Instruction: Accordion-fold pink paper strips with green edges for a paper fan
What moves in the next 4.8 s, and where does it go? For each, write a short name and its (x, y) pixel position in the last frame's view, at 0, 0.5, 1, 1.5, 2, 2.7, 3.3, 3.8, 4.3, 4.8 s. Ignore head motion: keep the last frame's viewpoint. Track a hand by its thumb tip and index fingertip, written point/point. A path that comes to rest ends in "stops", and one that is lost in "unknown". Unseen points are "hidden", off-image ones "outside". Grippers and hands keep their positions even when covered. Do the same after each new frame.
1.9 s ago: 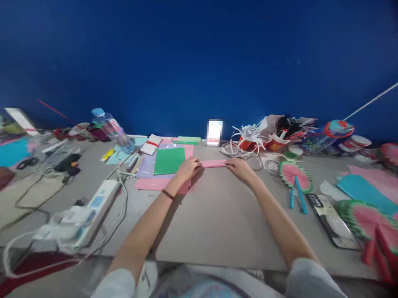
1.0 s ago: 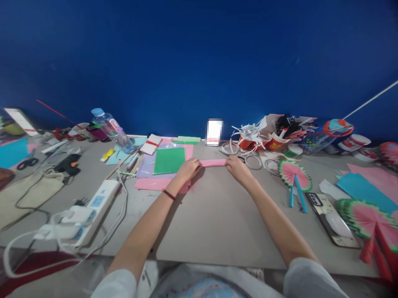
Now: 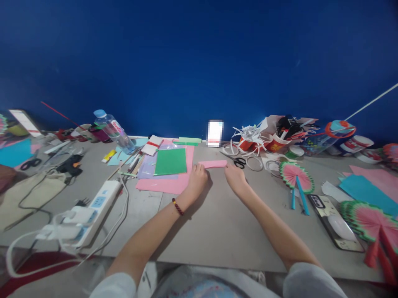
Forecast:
folded pink paper strip with green edges: (213, 164) (212, 163) (212, 163) (212, 163) (214, 164) (216, 161) (218, 170) (220, 168) (218, 172) (217, 180)
left hand: (204, 174)/(205, 174) (206, 178)/(206, 175) (208, 179)/(208, 173) (212, 180)/(211, 171) (206, 167)/(207, 167) (205, 166)/(206, 165) (219, 167)/(220, 163) (221, 166)/(223, 163) (219, 166)/(222, 164) (223, 168)/(225, 165)
right hand: (231, 173)/(226, 172) (227, 175)/(223, 168) (227, 175)/(222, 168) (224, 174)/(218, 167) (226, 167)/(223, 166) (227, 160)/(224, 159) (227, 165)/(227, 162) (227, 165)/(224, 164) (226, 167)/(224, 165) (227, 162)/(227, 159)

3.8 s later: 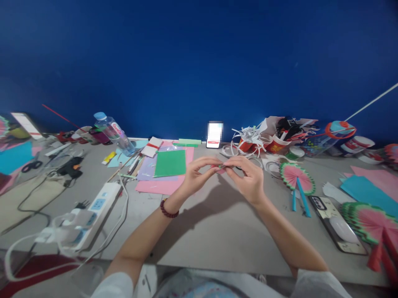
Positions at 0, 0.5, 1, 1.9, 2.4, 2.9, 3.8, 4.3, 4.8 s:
folded pink paper strip with green edges: (219, 170) (217, 174) (216, 182) (215, 186) (216, 181) (215, 181) (216, 182) (214, 184) (216, 181)
left hand: (220, 168)/(222, 165) (218, 168)/(221, 166) (222, 170)/(225, 167) (223, 171)/(227, 169) (223, 174)/(224, 176) (218, 170)/(218, 180) (220, 175)/(215, 183) (219, 176)/(222, 181) (219, 176)/(208, 184)
right hand: (226, 167)/(223, 166) (225, 169)/(223, 167) (226, 164)/(226, 161) (225, 164)/(224, 163) (227, 163)/(227, 163) (226, 162)/(227, 164) (227, 167)/(228, 170) (222, 171)/(222, 175) (224, 170)/(226, 174)

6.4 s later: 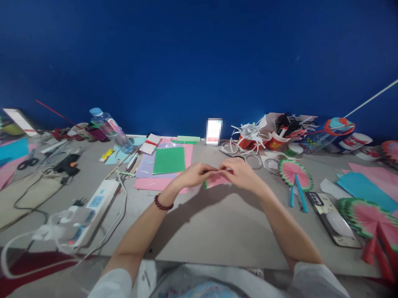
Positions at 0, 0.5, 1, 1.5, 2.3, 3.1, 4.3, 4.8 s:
folded pink paper strip with green edges: (217, 180) (217, 177) (218, 175) (218, 169) (217, 172) (215, 167) (209, 163) (217, 165)
left hand: (216, 172)/(217, 179) (214, 169)/(218, 171) (213, 169)/(221, 170) (214, 166)/(213, 161) (213, 164)/(213, 166) (203, 151)/(203, 152) (194, 149)/(197, 149) (223, 174)/(219, 159)
right hand: (221, 170)/(220, 174) (221, 169)/(222, 174) (220, 168)/(219, 172) (224, 164)/(223, 168) (222, 167)/(222, 170) (220, 168)/(218, 167) (225, 162)/(219, 158) (219, 160)/(216, 159)

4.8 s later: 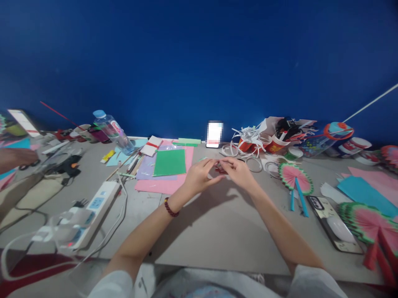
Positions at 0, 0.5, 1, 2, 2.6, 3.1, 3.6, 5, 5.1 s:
folded pink paper strip with green edges: (218, 167) (213, 166) (212, 161) (212, 166) stops
left hand: (224, 176)/(220, 162) (206, 154)/(205, 154) (199, 152)/(197, 151) (200, 169)/(201, 170) (201, 173)/(206, 169) (199, 166)/(202, 167) stops
right hand: (220, 163)/(217, 162) (221, 169)/(217, 166) (226, 163)/(226, 163) (222, 167)/(221, 169) (223, 171)/(222, 173) (224, 166)/(222, 168) (223, 166)/(223, 168) unknown

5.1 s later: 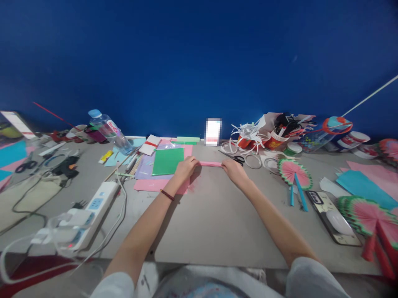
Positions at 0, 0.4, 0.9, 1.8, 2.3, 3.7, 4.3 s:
folded pink paper strip with green edges: (210, 164) (210, 164) (210, 164) (209, 164) (211, 164) (213, 175) (220, 175)
left hand: (198, 164)/(198, 165) (198, 166)/(198, 168) (196, 170)/(199, 170) (208, 177)/(208, 165) (207, 172)/(207, 167) (218, 167)/(222, 166) (218, 167)/(219, 164)
right hand: (224, 166)/(222, 168) (224, 166)/(222, 168) (226, 171)/(221, 172) (219, 174)/(213, 165) (223, 169)/(218, 167) (221, 164)/(222, 157) (223, 166)/(223, 164)

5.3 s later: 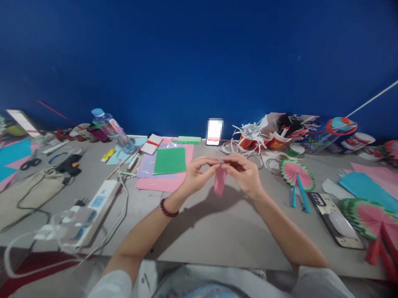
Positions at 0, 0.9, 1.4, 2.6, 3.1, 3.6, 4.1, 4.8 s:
folded pink paper strip with green edges: (220, 179) (216, 180) (224, 171) (234, 159) (232, 155) (216, 157) (218, 164) (213, 167)
left hand: (219, 166)/(219, 167) (223, 169)/(224, 170) (226, 172)/(223, 174) (220, 167)/(221, 164) (214, 162)/(214, 154) (212, 161)/(214, 164) (208, 163)/(210, 165) (204, 171)/(205, 173)
right hand: (222, 167)/(222, 161) (224, 160)/(225, 158) (234, 153)/(234, 153) (249, 146)/(251, 146) (237, 155)/(236, 155) (215, 172)/(209, 168) (224, 165)/(220, 158) (223, 169)/(223, 170)

